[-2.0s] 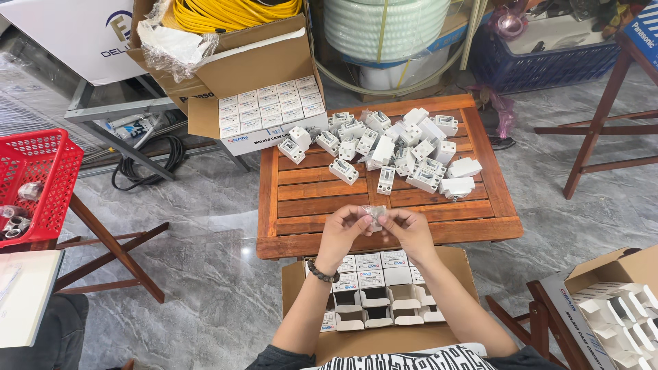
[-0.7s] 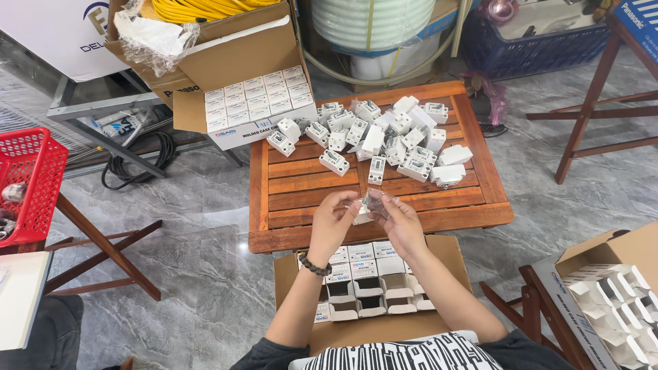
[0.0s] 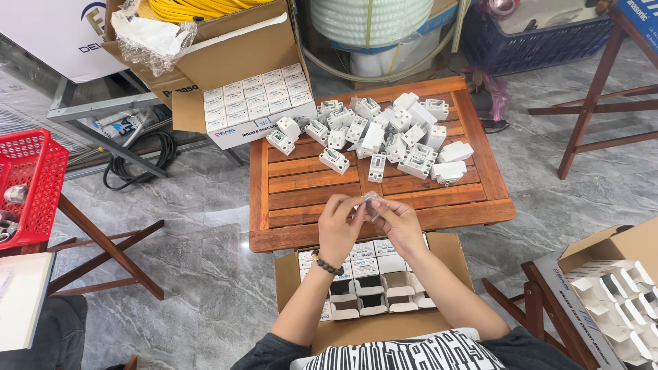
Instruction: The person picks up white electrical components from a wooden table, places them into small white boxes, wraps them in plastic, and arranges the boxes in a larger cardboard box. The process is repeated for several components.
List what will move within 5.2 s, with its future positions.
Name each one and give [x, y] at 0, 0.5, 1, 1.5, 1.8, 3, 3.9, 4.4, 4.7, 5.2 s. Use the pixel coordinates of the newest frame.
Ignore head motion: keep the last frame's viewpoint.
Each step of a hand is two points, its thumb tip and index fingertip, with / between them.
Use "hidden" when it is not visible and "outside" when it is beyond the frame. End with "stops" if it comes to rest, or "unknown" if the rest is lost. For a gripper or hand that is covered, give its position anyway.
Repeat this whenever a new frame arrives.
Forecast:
left hand: [362, 205]/[361, 199] [370, 208]/[372, 197] [368, 207]/[365, 198] [367, 210]/[371, 202] [362, 203]/[360, 194] [367, 203]/[374, 197] [349, 210]/[346, 202] [357, 213]/[358, 194] [352, 199]/[355, 196] [352, 197]/[353, 195]
right hand: [373, 200]/[369, 200] [376, 199]/[372, 198] [377, 199]/[375, 196] [378, 199]/[377, 194] [377, 199]/[377, 191] [375, 214]/[380, 197] [387, 211]/[372, 204] [371, 203]/[372, 201] [372, 199]/[369, 188] [368, 195]/[367, 189]

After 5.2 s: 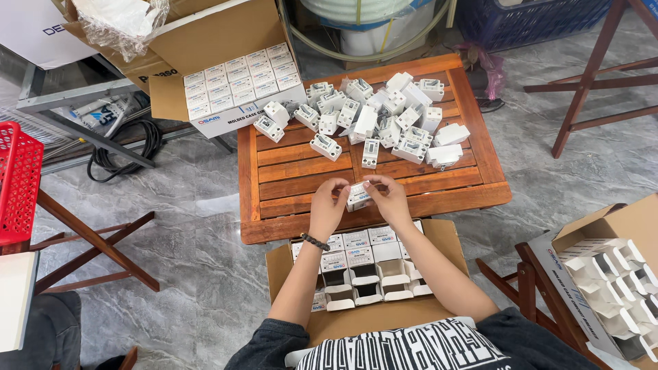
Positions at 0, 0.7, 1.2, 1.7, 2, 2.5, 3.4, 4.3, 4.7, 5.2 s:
small white product box: [359, 196] [358, 196] [344, 207] [312, 288] [310, 287] [309, 275] [306, 279] [299, 275] [306, 274] [308, 284]
left hand: [347, 185]/[349, 183] [361, 205]/[355, 185] [340, 220]/[336, 194] [304, 299]/[307, 276] [309, 299]/[310, 277] [306, 292]/[308, 272] [299, 296]/[296, 281] [299, 281]/[291, 257] [306, 278]/[309, 255] [302, 293]/[300, 279]
right hand: [364, 182]/[363, 176] [363, 182]/[362, 179] [369, 202]/[362, 185] [358, 309]/[344, 292] [356, 310]/[349, 301] [351, 309]/[348, 297] [354, 313]/[351, 298] stops

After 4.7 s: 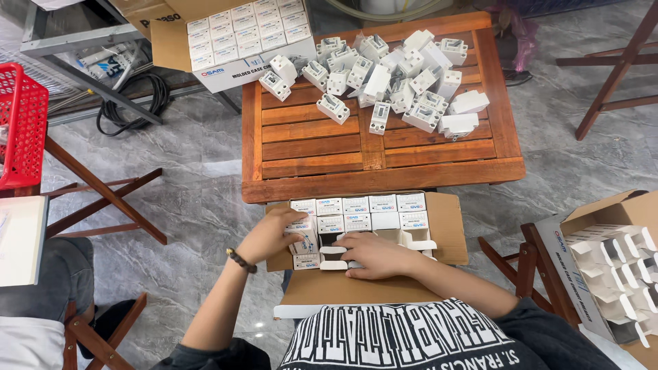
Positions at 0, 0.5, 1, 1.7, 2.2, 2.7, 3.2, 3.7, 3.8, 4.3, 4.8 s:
small white product box: [301, 232] [302, 242] [310, 243] [308, 248] stops
small white product box: [330, 241] [330, 241] [331, 240] [370, 162] [378, 158] [374, 164] [372, 162] [372, 164] [372, 163] hidden hidden
white circuit breaker: [459, 124] [459, 124] [459, 124] [459, 124] [459, 124] [452, 130] [450, 126] [447, 111] [426, 121] [367, 158] [369, 163]
left hand: [301, 237]/[306, 215] [296, 251]/[295, 237] [322, 255]/[319, 236] [361, 166]/[359, 155] [375, 169]/[376, 137] [347, 156]/[333, 108] [358, 167]/[353, 124] [362, 174]/[362, 132] [366, 176]/[363, 130] [374, 186]/[359, 121] [378, 194]/[368, 132]
right hand: [347, 275]/[344, 261] [345, 275]/[345, 262] [344, 275]/[339, 261] [378, 177]/[388, 137] [389, 175]/[392, 156] [462, 140]/[456, 115] [456, 142]/[453, 117] [434, 133]/[451, 104] [414, 133]/[421, 105] [384, 142]/[362, 136] [367, 164]/[363, 152]

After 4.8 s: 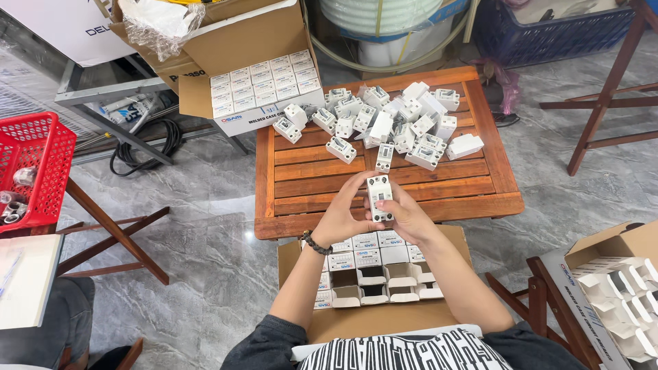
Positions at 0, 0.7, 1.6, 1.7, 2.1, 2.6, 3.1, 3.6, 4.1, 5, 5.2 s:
white circuit breaker: [380, 198] [384, 200] [380, 201] [383, 201] [379, 217] [377, 199] [375, 200] [366, 206] [370, 210] [378, 207] [376, 209]
left hand: [388, 228]/[376, 172] [387, 229]/[380, 176] [384, 231]/[376, 176] [386, 231]/[377, 177] [374, 228]/[376, 187] [375, 216]/[366, 192] [373, 213]/[366, 193] [373, 216]/[364, 194] [378, 220]/[372, 198] [374, 220]/[363, 196] [374, 221]/[363, 199]
right hand: [376, 200]/[371, 189] [385, 192]/[373, 181] [376, 202]/[370, 182] [380, 197]/[370, 182] [402, 193]/[363, 199] [392, 199]/[391, 175] [367, 216]/[378, 197] [356, 229]/[369, 189] [359, 221]/[376, 193] [402, 201]/[386, 190] [400, 202]/[378, 192]

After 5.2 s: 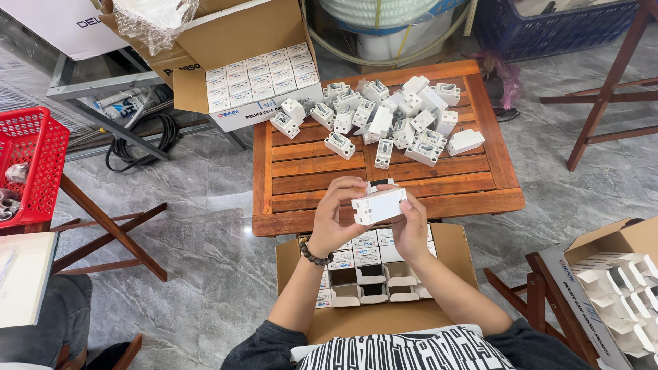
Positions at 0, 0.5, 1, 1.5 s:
right hand: [402, 199]/[380, 189] [391, 199]/[369, 191] [380, 227]/[383, 192] [373, 217]/[380, 192]

